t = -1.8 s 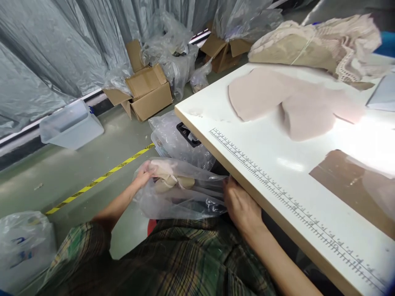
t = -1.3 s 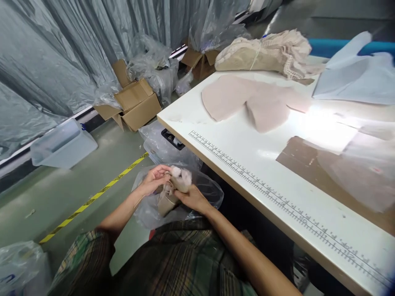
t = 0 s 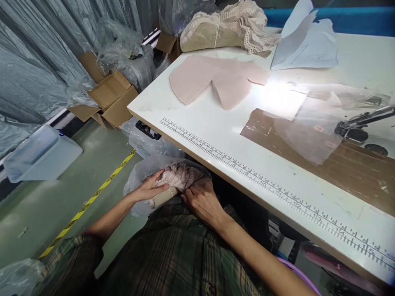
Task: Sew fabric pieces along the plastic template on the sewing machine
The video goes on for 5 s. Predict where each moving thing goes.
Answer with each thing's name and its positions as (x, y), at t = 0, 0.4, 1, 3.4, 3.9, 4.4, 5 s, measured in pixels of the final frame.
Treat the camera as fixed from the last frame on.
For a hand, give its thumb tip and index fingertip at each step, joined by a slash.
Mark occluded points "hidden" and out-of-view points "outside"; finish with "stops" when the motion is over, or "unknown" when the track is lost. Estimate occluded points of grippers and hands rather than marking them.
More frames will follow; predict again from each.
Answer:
bundle of pink lace pieces: (175, 183) (172, 186) (167, 188) (218, 212) (217, 210) (213, 208) (210, 208)
right hand: (182, 192)/(185, 198) (185, 186)/(182, 182) (180, 198)/(178, 177) (210, 204)/(208, 183) unknown

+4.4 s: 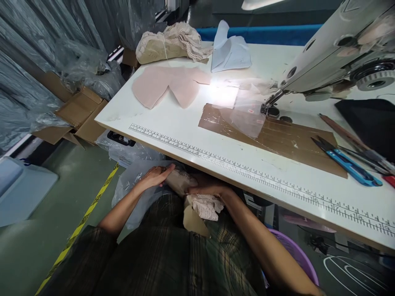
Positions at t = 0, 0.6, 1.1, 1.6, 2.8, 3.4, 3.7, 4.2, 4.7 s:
bundle of pink lace pieces: (195, 197) (192, 198) (193, 204) (194, 205) hidden (194, 204) stops
tan pattern piece: hidden hidden hidden (185, 188) (239, 196) (342, 155) (366, 159) (366, 159) (394, 251)
left hand: (174, 165)/(166, 182) (172, 191)/(173, 173) (183, 184)/(186, 177) (178, 198)/(187, 180) unknown

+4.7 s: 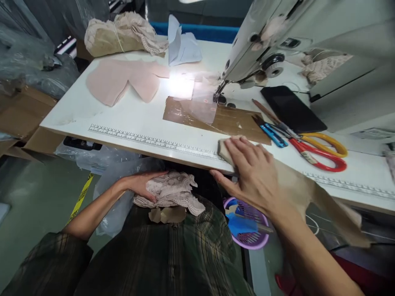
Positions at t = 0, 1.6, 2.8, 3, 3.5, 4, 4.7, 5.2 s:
tan pattern piece: (293, 187) (221, 124) stops
red and yellow scissors: (312, 147) (321, 138) (270, 144) stops
long brown pencil tool: (275, 119) (275, 119) (278, 109) (282, 110) (222, 152) (173, 186) (193, 202) (211, 236)
left hand: (156, 203)/(169, 171) (155, 205)/(172, 173) (156, 205)/(169, 174) (156, 205)/(168, 173) (161, 196)/(171, 180) (163, 189)/(165, 182) (165, 199)/(166, 198) (158, 212)/(155, 207)
right hand: (214, 171)/(223, 141) (308, 149)/(308, 136) (267, 106)/(279, 108) (272, 112)/(283, 108) (227, 187)/(221, 184) (167, 199)/(163, 187) (187, 209)/(191, 213) (200, 227)/(204, 238)

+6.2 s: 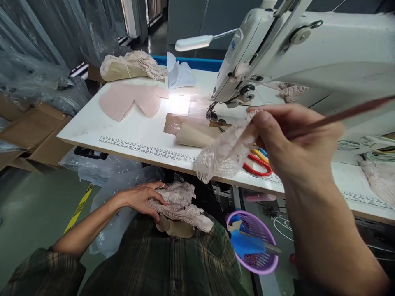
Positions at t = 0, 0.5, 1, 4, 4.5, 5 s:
bundle of pink lace pieces: (179, 207) (182, 206) (177, 199) (142, 223) (103, 210) (160, 214)
single pink lace piece: (225, 150) (209, 146) stops
long brown pencil tool: (343, 115) (316, 133) (297, 145) stops
white elastic band: hidden hidden hidden (163, 188) (204, 207) (193, 217)
left hand: (158, 223)/(166, 207) (164, 204)/(163, 204) (165, 194)/(162, 198) (128, 218)/(155, 200) (112, 209)/(123, 187) (158, 206)/(158, 210)

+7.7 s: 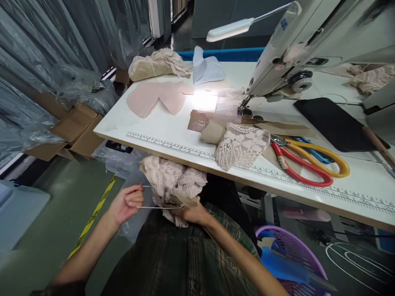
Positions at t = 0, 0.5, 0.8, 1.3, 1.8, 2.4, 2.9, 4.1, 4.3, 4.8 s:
clear plastic bag: (134, 210) (133, 210) (137, 203) (142, 195) (142, 194) (154, 184) stops
bundle of pink lace pieces: (173, 185) (173, 191) (125, 199) (140, 195) (138, 197) hidden hidden hidden hidden hidden
tan pattern piece: (250, 132) (250, 132) (250, 132) (250, 132) (250, 132) (250, 132) (250, 132) (246, 147) (249, 151) (240, 144)
single pink lace piece: (241, 146) (241, 146) (241, 146) (241, 146) (241, 146) (241, 146) (244, 150) hidden hidden (211, 120)
red and yellow scissors: (305, 159) (305, 159) (305, 159) (305, 159) (305, 159) (305, 159) (302, 159) outside outside outside
long brown pencil tool: (381, 150) (381, 150) (381, 150) (381, 150) (381, 150) (381, 150) (381, 150) (381, 150) (381, 150) (372, 143)
white elastic band: (154, 206) (173, 193) (131, 207) hidden hidden hidden hidden hidden hidden hidden
left hand: (147, 192)/(141, 194) (139, 188)/(134, 191) unknown
right hand: (166, 208)/(171, 203) (171, 208)/(169, 200) (134, 228)/(128, 216) (135, 184)/(133, 194) (138, 192)/(138, 196) (183, 229)/(164, 215) (339, 146)/(309, 139) outside outside unknown

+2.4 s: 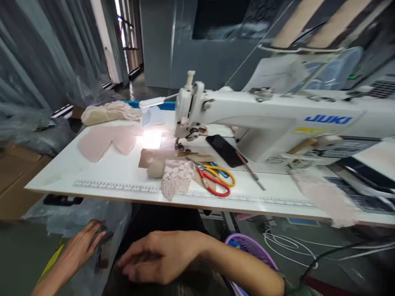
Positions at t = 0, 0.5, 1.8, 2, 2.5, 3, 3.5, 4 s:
tan pattern piece: (170, 167) (170, 167) (184, 172) (188, 175) (181, 170) (189, 188) (187, 196) (197, 193)
single pink lace piece: (177, 177) (178, 179) hidden hidden (153, 159) stops
red and yellow scissors: (214, 178) (211, 180) (269, 179) (263, 169) (253, 150) stops
long brown pencil tool: (250, 170) (250, 170) (250, 170) (250, 170) (236, 167) (217, 162) (218, 175) (215, 179)
left hand: (104, 232)/(107, 226) (171, 168)/(175, 157) (158, 171)/(174, 166) (150, 174)/(174, 169) (167, 171)/(171, 171) (176, 193)/(179, 195) (175, 212)/(173, 189) (179, 190)/(180, 182)
right hand: (131, 281)/(113, 272) (216, 171)/(206, 167) (278, 180)/(271, 178) (254, 168)/(255, 165) unknown

